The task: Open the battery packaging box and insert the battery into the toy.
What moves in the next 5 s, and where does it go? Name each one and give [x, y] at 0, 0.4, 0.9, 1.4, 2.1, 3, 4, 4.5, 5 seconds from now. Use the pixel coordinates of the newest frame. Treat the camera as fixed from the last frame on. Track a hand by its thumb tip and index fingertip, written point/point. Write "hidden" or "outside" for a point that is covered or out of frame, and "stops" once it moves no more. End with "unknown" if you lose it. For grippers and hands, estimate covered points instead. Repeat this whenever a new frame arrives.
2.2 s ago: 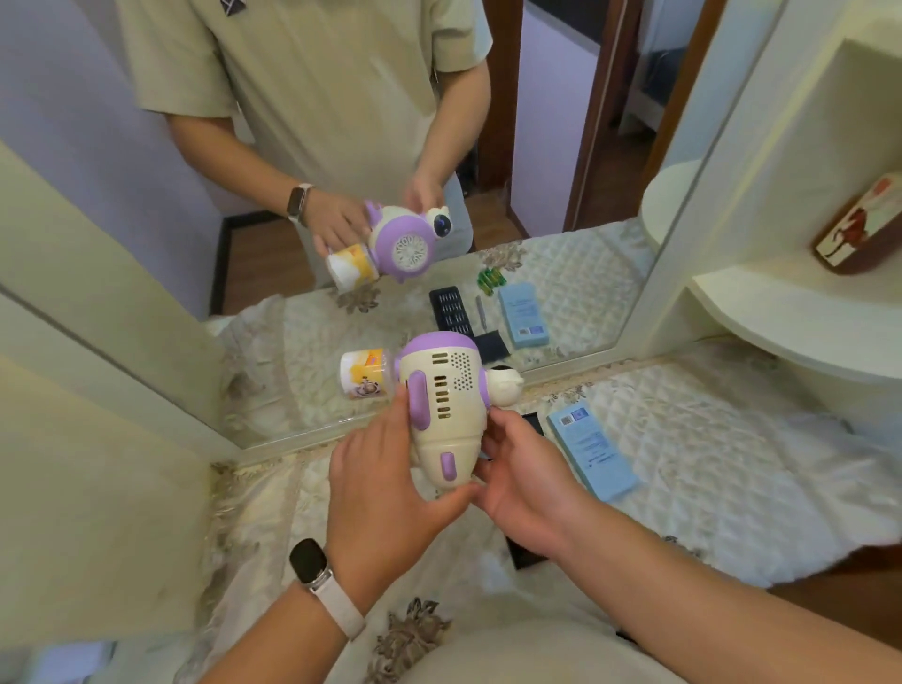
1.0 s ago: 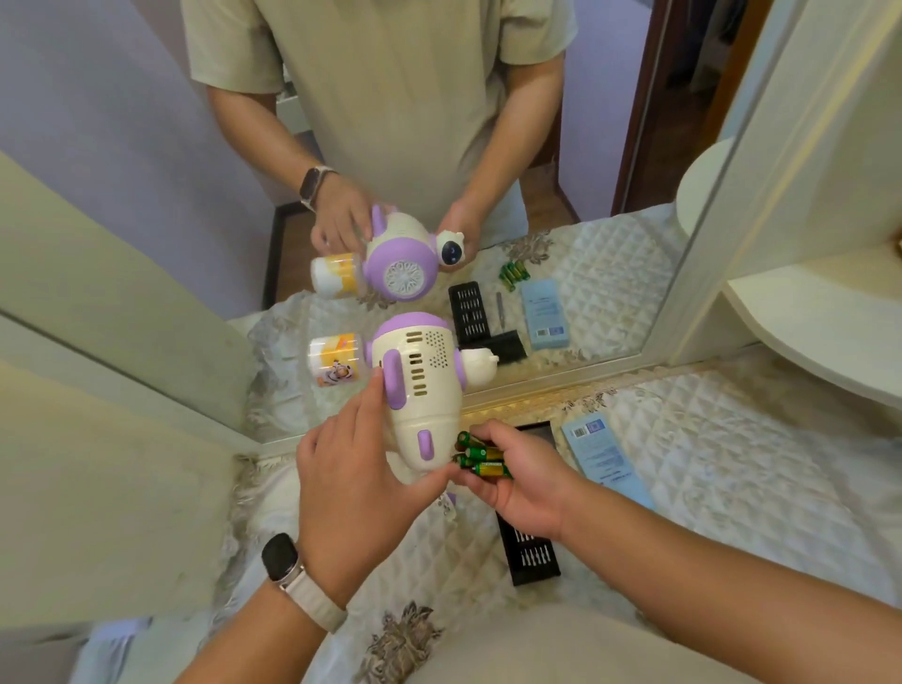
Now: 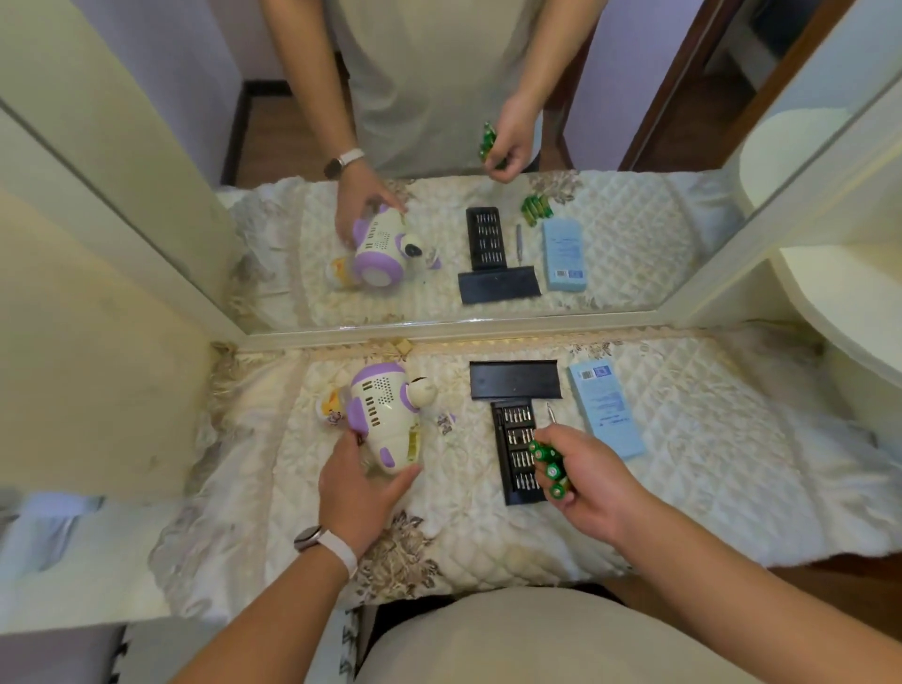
white and purple bubble gun toy: [385, 415] [391, 393] stops
bunch of green batteries: [550, 468] [579, 451] [729, 441] [771, 431] [770, 412] [638, 439] [625, 431] [633, 407] [631, 369]
light blue cardboard box: [606, 408] [606, 408] [606, 408] [605, 408] [665, 381] [558, 420] [553, 409] [558, 414] [577, 423]
left hand: [421, 465]/[372, 427] [417, 491]/[395, 474] [601, 418]/[578, 402] [640, 394]/[580, 375] [690, 419]/[664, 339] [557, 461]/[558, 373] [546, 452]/[560, 350] [556, 450]/[567, 377] [591, 457]/[593, 377]
right hand: [533, 441]/[539, 447] [560, 420]/[568, 427] [709, 404]/[720, 418] [752, 396]/[764, 408] [730, 356]/[729, 385] [592, 409]/[602, 406] [580, 397]/[585, 402] [606, 359]/[620, 381] [626, 335]/[629, 355]

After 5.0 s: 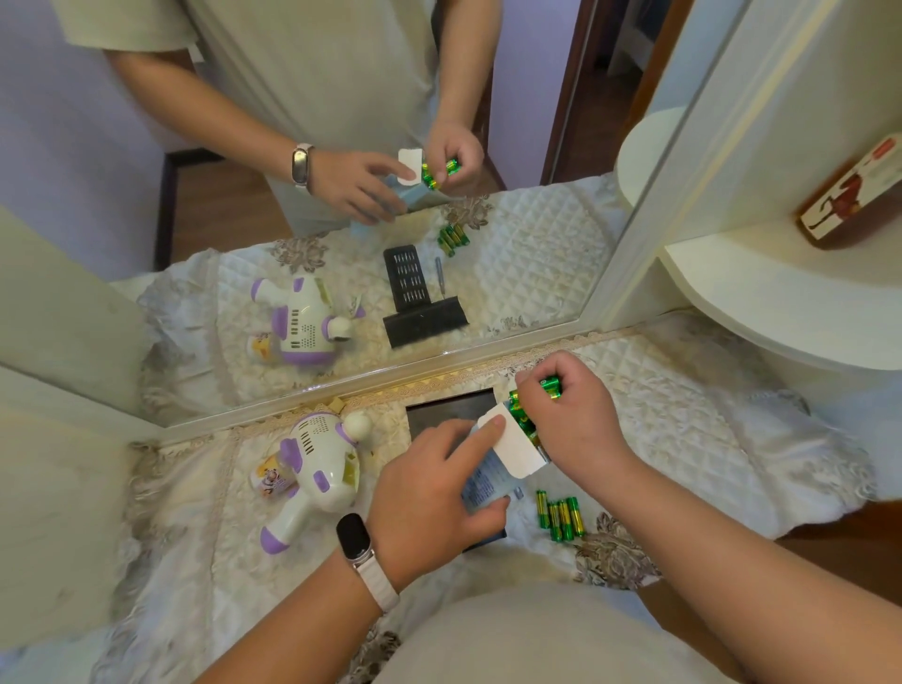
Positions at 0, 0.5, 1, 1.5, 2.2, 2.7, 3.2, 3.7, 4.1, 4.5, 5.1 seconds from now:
light blue cardboard box: [492, 465] [493, 464] [495, 452] [488, 442] [492, 437] [544, 437] [597, 406] [562, 400] [561, 407] stops
left hand: [508, 501]/[497, 417] [500, 503]/[496, 423] [509, 486]/[502, 405] [499, 479]/[480, 386] [493, 480]/[477, 402] [543, 480]/[531, 396] [618, 430]/[584, 363] [594, 381]/[533, 378] [551, 424]/[534, 416] [533, 509]/[528, 510] [544, 519]/[537, 522]
right hand: [520, 368]/[526, 387] [509, 401]/[505, 413] [498, 422]/[499, 373] [486, 463]/[495, 384] [525, 420]/[518, 409] [576, 418]/[576, 412] [628, 381]/[619, 388] [586, 397]/[582, 389] [591, 417]/[581, 401] [587, 493]/[572, 477] [562, 539]/[551, 503]

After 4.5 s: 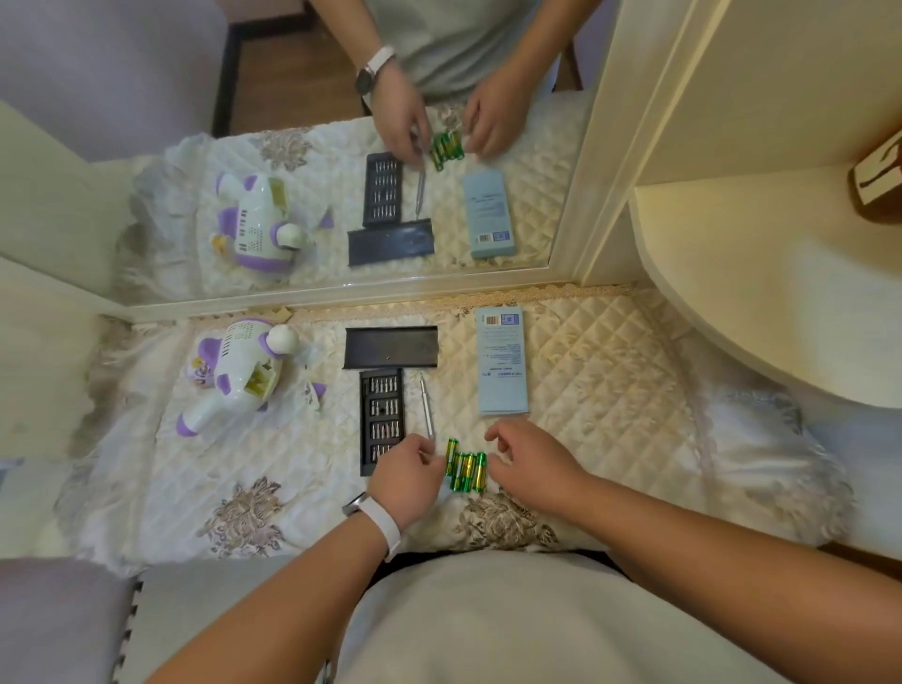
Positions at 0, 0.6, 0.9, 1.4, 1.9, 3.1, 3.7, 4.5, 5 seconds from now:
white and purple bubble gun toy: [247, 362] [247, 362] [247, 362] [247, 362] [247, 362] [248, 361] [259, 358] [205, 343] [213, 348]
green and gold AA battery: [451, 457] [449, 457] [422, 455] [366, 400] [235, 378] [225, 377] [259, 377] [96, 365] [110, 381]
green and gold AA battery: [479, 471] [469, 473] [464, 474] [414, 416] [266, 387] [251, 380] [283, 380] [138, 357] [150, 380]
left hand: [436, 455]/[435, 453] [446, 466]/[440, 467] [423, 467]/[417, 467] [367, 416]/[362, 415] [237, 393]/[231, 383] [204, 383]/[196, 367] [244, 360]/[217, 353] [117, 358]/[172, 333] [116, 368]/[177, 344]
right hand: [486, 453]/[484, 433] [455, 489]/[459, 453] [448, 480]/[452, 466] [404, 414]/[399, 393] [260, 398]/[232, 382] [231, 375]/[230, 375] [262, 376]/[261, 375] [106, 371]/[101, 351] [100, 393]/[136, 372]

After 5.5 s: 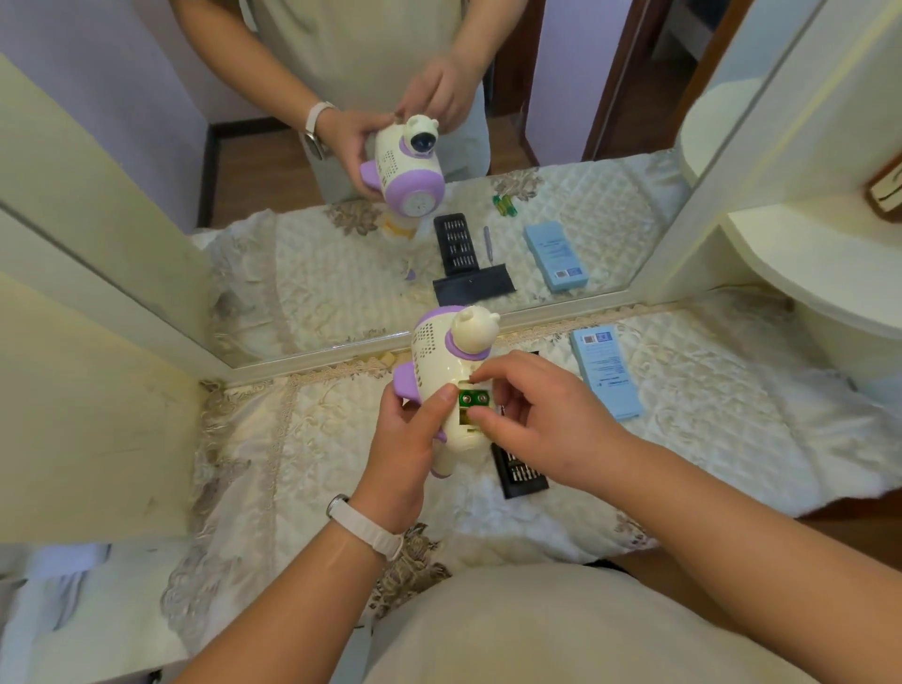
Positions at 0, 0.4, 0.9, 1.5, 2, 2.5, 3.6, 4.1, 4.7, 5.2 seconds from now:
white and purple bubble gun toy: [454, 378] [543, 377] [591, 389] [597, 378] [596, 343] [593, 337] [558, 352] [574, 344] [593, 317] [603, 306]
green and gold AA battery: [467, 399] [541, 396] [583, 407] [590, 396] [593, 364] [604, 360] [558, 371] [574, 362] [596, 339] [612, 330]
green and gold AA battery: hidden [609, 476] [609, 476] [609, 476] [609, 476] [609, 476] [605, 465] [612, 453] [686, 338] [742, 320]
green and gold AA battery: hidden [633, 470] [618, 474] [650, 435] [701, 363] [645, 363] [574, 382] [591, 375] [615, 351] [632, 341]
green and gold AA battery: [482, 398] [556, 395] [596, 406] [604, 395] [607, 362] [615, 356] [569, 368] [585, 360] [608, 336] [624, 326]
left hand: [453, 397]/[438, 373] [542, 380]/[516, 369] [586, 395]/[577, 381] [594, 384]/[572, 367] [604, 345]/[556, 341] [611, 351]/[555, 343] [559, 357]/[526, 356] [578, 348]/[541, 344] [606, 326]/[549, 321] [616, 320]/[561, 309]
right hand: [472, 409]/[469, 377] [638, 437]/[632, 433] [614, 494]/[609, 458] [645, 440]/[645, 422] [687, 378]/[701, 355] [639, 369]/[630, 358] [596, 477]/[594, 457] [609, 466]/[598, 452] [666, 352]/[679, 335] [711, 324]/[712, 313]

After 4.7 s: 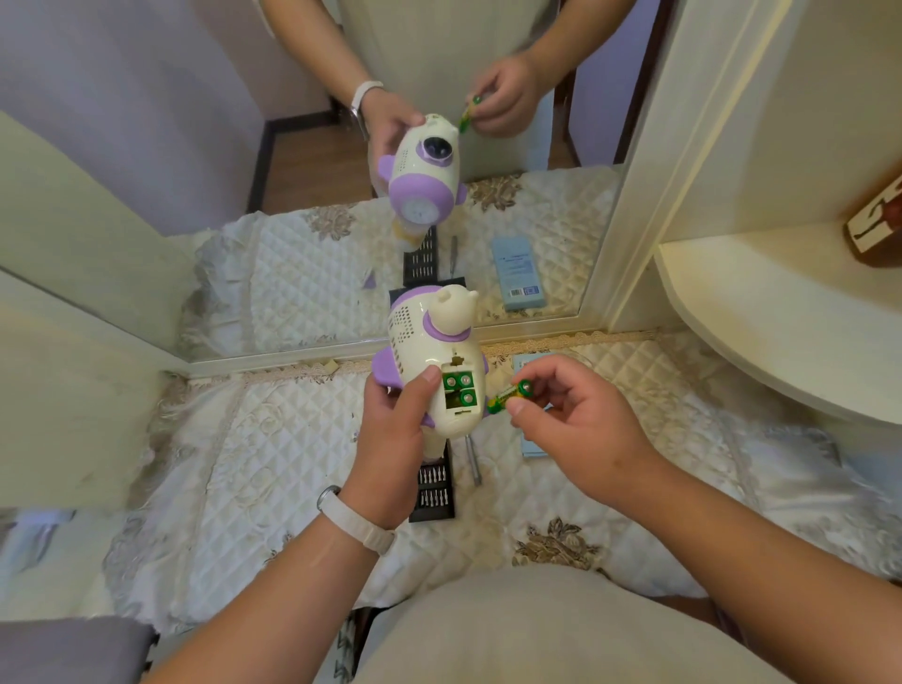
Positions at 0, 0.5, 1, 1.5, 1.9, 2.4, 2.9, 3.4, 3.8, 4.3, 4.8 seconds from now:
white and purple bubble gun toy: [437, 360] [436, 351] [436, 356] [438, 361] [389, 377] [271, 423] [236, 436] [217, 418] [229, 410] [278, 381] [285, 369]
green and gold AA battery: [451, 381] [458, 374] [456, 378] [415, 384] [384, 388] [255, 434] [216, 451] [195, 435] [211, 429] hidden hidden
green and gold AA battery: [509, 396] [514, 393] [487, 388] [471, 400] [387, 403] [248, 447] [199, 464] [170, 449] [186, 448] hidden hidden
green and gold AA battery: [468, 396] [475, 390] [448, 393] [423, 396] [405, 399] [273, 444] [227, 463] [207, 446] [225, 443] hidden hidden
green and gold AA battery: [465, 379] [471, 371] [470, 375] [430, 380] [401, 384] [270, 430] [228, 449] [207, 432] [224, 427] hidden hidden
white battery cover with purple fin: [362, 440] [362, 440] [362, 440] [362, 440] [362, 440] [362, 440] [360, 440] [261, 427] [242, 427] [245, 396] [254, 391]
left hand: [440, 372]/[421, 354] [446, 367]/[418, 346] [445, 371]/[420, 352] [447, 378]/[423, 360] [368, 380]/[405, 375] [249, 421]/[271, 401] [195, 441]/[225, 422] [189, 429]/[199, 410] [190, 423]/[208, 402] [230, 384]/[262, 371] [242, 367]/[281, 366]
right hand: [506, 406]/[509, 391] [501, 391]/[504, 377] [485, 401]/[479, 383] [465, 411]/[454, 387] [441, 416]/[435, 403] [386, 460]/[394, 430] [353, 446]/[357, 439] [250, 430]/[254, 416] [262, 420]/[225, 418] [245, 380]/[227, 362] [255, 374]/[230, 361]

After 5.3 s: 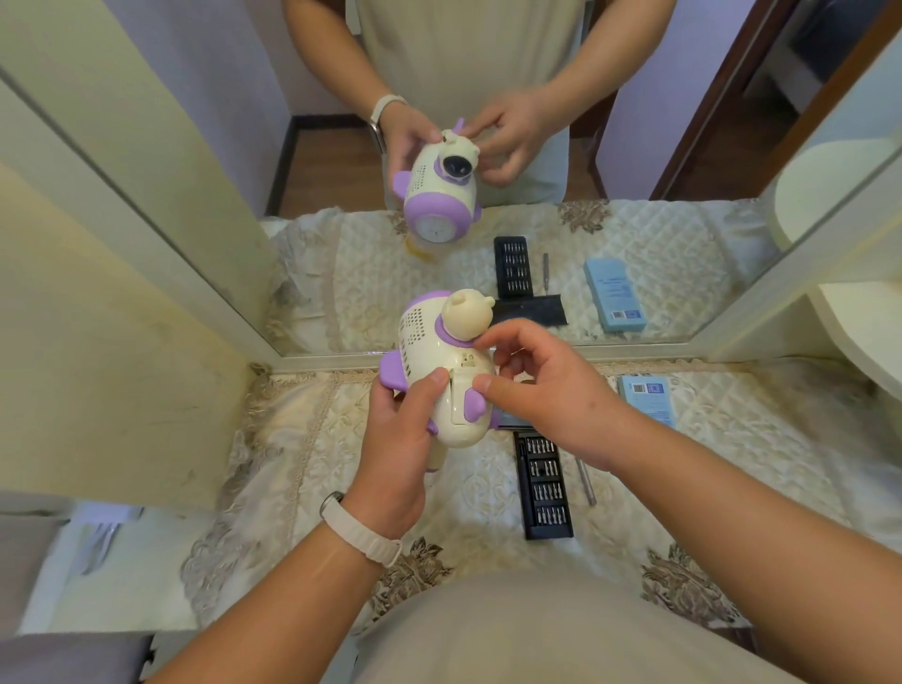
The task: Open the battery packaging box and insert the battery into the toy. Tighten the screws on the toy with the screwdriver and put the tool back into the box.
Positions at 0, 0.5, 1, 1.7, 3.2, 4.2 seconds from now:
white and purple bubble gun toy: [443, 364] [453, 353] [458, 366] [466, 380] [433, 424] [433, 424]
white battery cover with purple fin: [471, 396] [480, 396] [481, 410] [492, 421] [464, 465] hidden
slim silver screwdriver: [585, 481] [585, 481] hidden hidden [584, 459] [665, 430]
left hand: [445, 373]/[429, 357] [468, 379]/[453, 343] [471, 392]/[456, 356] [484, 405]/[462, 374] [429, 461]/[412, 447] [534, 414]/[531, 420]
right hand: [471, 383]/[470, 345] [483, 380]/[488, 318] [480, 394]/[493, 338] [496, 404]/[498, 355] [586, 471]/[595, 480] [681, 440]/[686, 446]

